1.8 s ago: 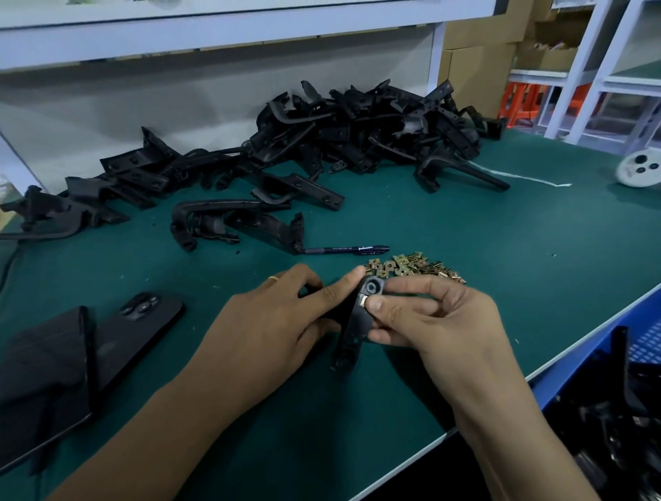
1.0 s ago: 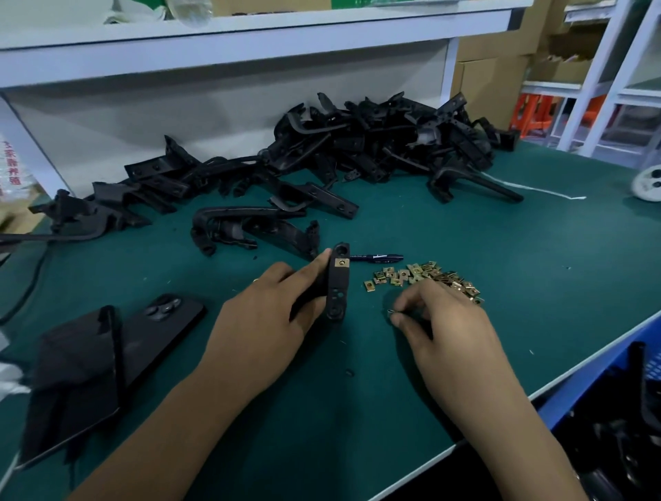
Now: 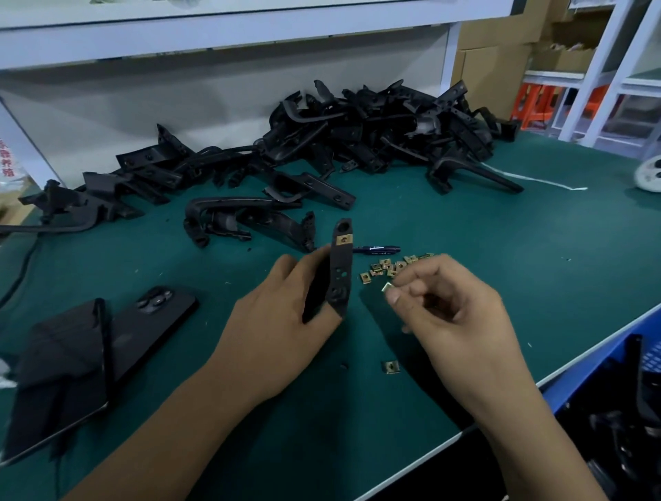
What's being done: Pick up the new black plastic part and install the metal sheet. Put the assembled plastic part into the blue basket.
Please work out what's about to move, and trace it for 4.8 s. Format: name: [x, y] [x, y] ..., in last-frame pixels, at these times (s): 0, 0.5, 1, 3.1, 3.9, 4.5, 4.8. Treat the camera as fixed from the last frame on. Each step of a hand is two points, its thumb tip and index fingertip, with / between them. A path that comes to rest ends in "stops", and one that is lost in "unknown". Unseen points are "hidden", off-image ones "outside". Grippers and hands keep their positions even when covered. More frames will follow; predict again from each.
black plastic bracket: [336, 271] [350, 275] [351, 276] hidden hidden hidden hidden
black plastic bracket: [279, 226] [279, 226] [279, 226] [279, 226] [267, 209] [307, 286] [375, 307]
brass metal clip: [345, 240] [359, 252] [358, 252] hidden hidden hidden hidden
brass metal clip: [387, 288] [401, 280] [373, 287] hidden hidden hidden hidden
brass metal clip: [391, 367] [391, 367] [391, 367] [391, 367] [391, 362] [426, 291] [420, 286]
left hand: [345, 297]/[339, 252] [327, 289]/[329, 222] [329, 290]/[329, 222] [287, 273]/[279, 253] [264, 181]/[292, 142] [301, 296]/[317, 236] [357, 318]/[389, 247]
right hand: [392, 295]/[395, 288] [414, 280]/[410, 277] [383, 288]/[378, 292] [483, 287]/[489, 288] [396, 361]/[402, 350] [437, 298]/[434, 291] [434, 283]/[428, 293]

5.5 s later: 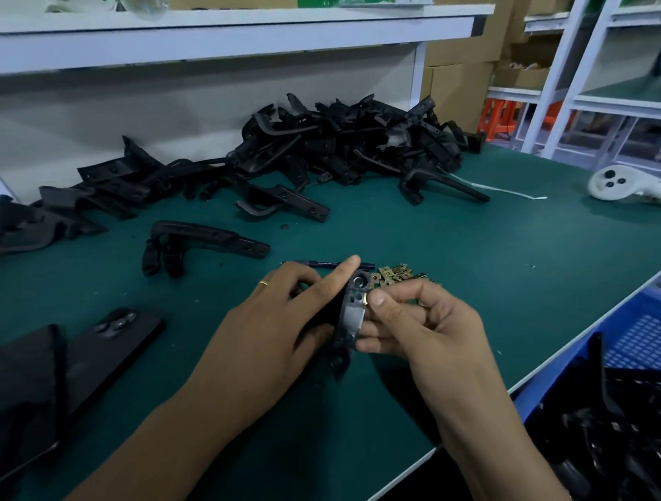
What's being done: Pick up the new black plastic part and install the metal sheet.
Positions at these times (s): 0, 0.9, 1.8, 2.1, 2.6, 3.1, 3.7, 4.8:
black plastic bracket: [349, 316] [349, 326] [297, 286] [312, 297] [313, 301] [311, 282] [317, 285] [327, 300]
brass metal clip: [366, 299] [373, 301] [311, 262] [325, 275] [329, 279] [322, 255] [326, 257] [341, 275]
brass metal clip: hidden hidden hidden hidden hidden [391, 294] [371, 290] [347, 316]
left hand: [327, 331]/[353, 256] [332, 327]/[361, 257] [291, 307]/[297, 250] [301, 313]/[305, 251] [301, 320]/[308, 258] [296, 291]/[297, 232] [306, 295]/[300, 229] [315, 307]/[320, 244]
right hand: [376, 297]/[372, 305] [383, 308]/[373, 308] [448, 282]/[445, 297] [404, 310]/[401, 296] [399, 319]/[395, 316] [404, 295]/[399, 287] [373, 297]/[368, 293] [354, 300]/[356, 333]

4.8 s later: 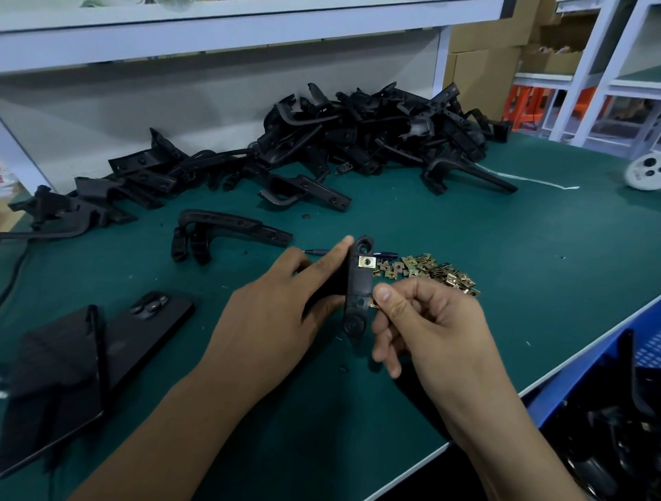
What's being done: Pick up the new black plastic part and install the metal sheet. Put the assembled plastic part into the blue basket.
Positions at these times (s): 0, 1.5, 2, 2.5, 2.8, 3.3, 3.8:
black plastic bracket: [353, 286] [358, 273] hidden hidden hidden hidden hidden
brass metal clip: [367, 262] [370, 249] hidden hidden hidden hidden hidden
brass metal clip: [373, 303] [360, 295] hidden hidden hidden hidden hidden
right hand: [380, 287]/[382, 320] [370, 291]/[368, 307] unknown

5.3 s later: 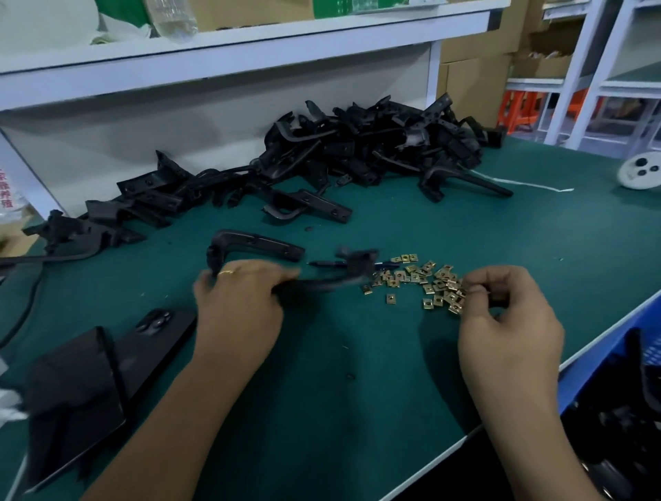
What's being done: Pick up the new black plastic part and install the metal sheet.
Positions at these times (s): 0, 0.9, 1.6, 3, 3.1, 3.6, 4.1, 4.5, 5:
black plastic bracket: [330, 277] [330, 296] [316, 284] [367, 303] [365, 304] [365, 336] [330, 281] [342, 286] [344, 285]
brass metal clip: hidden hidden hidden [409, 282] [408, 289] [408, 322] [354, 252] [365, 263] [368, 263]
left hand: [266, 292]/[293, 256] [324, 302]/[299, 294] [306, 300]/[294, 280] [352, 326]/[359, 269] [349, 326]/[357, 268] [351, 350]/[373, 299] [327, 305]/[326, 258] [330, 310]/[330, 261] [332, 309]/[328, 262]
right hand: [478, 290]/[466, 281] [404, 317]/[391, 316] [402, 316]/[378, 307] [421, 292]/[416, 281] [420, 294]/[410, 284] [418, 322]/[391, 295] [478, 278]/[468, 279] [434, 312]/[426, 299] [393, 311]/[384, 300]

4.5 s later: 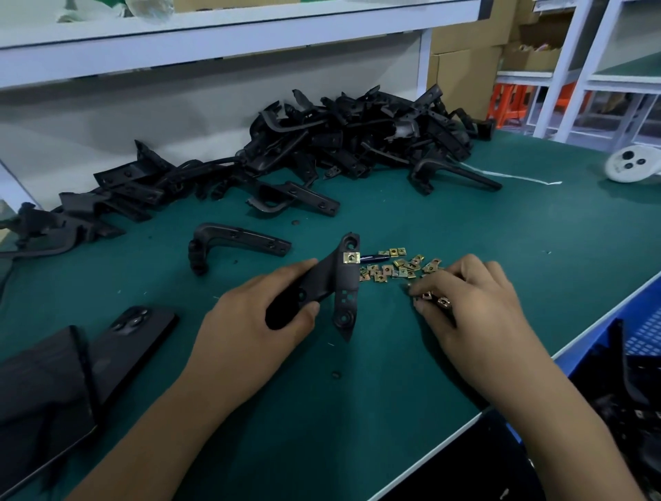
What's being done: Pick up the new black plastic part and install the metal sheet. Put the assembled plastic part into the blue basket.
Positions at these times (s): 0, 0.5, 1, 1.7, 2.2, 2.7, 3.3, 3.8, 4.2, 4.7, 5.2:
black plastic bracket: [328, 281] [330, 280] [334, 279] [336, 285] [337, 282] [341, 288] [354, 280] hidden hidden hidden hidden
brass metal clip: [351, 257] [354, 258] [357, 258] [361, 266] [361, 262] [365, 266] [378, 266] hidden hidden hidden hidden
brass metal clip: hidden [372, 295] [367, 298] [371, 306] [369, 301] [365, 312] hidden hidden hidden hidden hidden
left hand: [315, 307]/[315, 256] [316, 305]/[313, 257] [317, 308]/[317, 257] [318, 312]/[322, 260] [320, 307]/[319, 255] [321, 311]/[327, 257] [328, 305]/[328, 249] unknown
right hand: [422, 307]/[414, 294] [379, 307]/[370, 296] [381, 304]/[376, 297] [378, 306]/[374, 300] [378, 302]/[378, 297] [380, 317]/[386, 300] [367, 295]/[374, 294] unknown

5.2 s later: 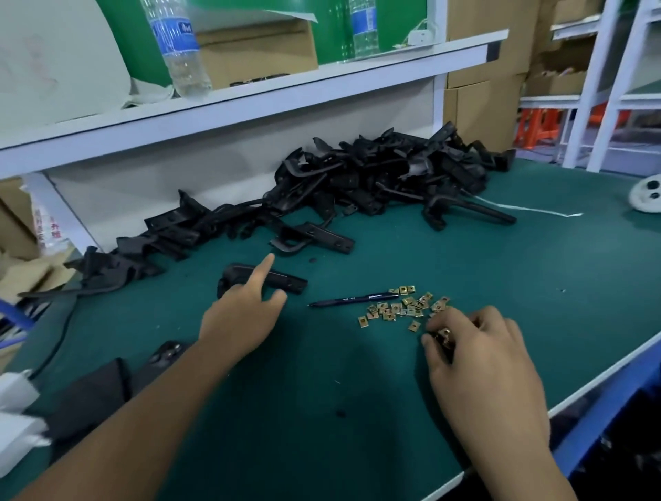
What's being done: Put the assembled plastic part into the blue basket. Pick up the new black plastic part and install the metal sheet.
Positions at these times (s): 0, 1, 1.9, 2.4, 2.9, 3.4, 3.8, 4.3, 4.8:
black plastic bracket: [253, 276] [338, 336] [364, 339] [320, 301] [329, 312] [336, 321] [337, 323] [343, 332] [355, 329]
brass metal clip: hidden [429, 314] [386, 331] [333, 281] [341, 299] [351, 312] [353, 313] [361, 325] [367, 315]
brass metal clip: hidden hidden hidden hidden hidden [404, 344] [392, 358] [391, 360] [381, 350]
left hand: [278, 288]/[270, 252] [321, 345]/[327, 302] [341, 351]/[346, 303] [312, 324]/[316, 296] [310, 332]/[304, 307] [315, 339]/[314, 312] [317, 339]/[312, 311] [322, 347]/[321, 315] [332, 349]/[336, 303]
right hand: [426, 338]/[433, 332] [433, 324]/[437, 314] [398, 335]/[414, 329] [436, 311]/[429, 306] [424, 341]/[416, 325] [415, 349]/[414, 345] [404, 367]/[405, 361] [393, 367]/[399, 359] [389, 356]/[391, 347]

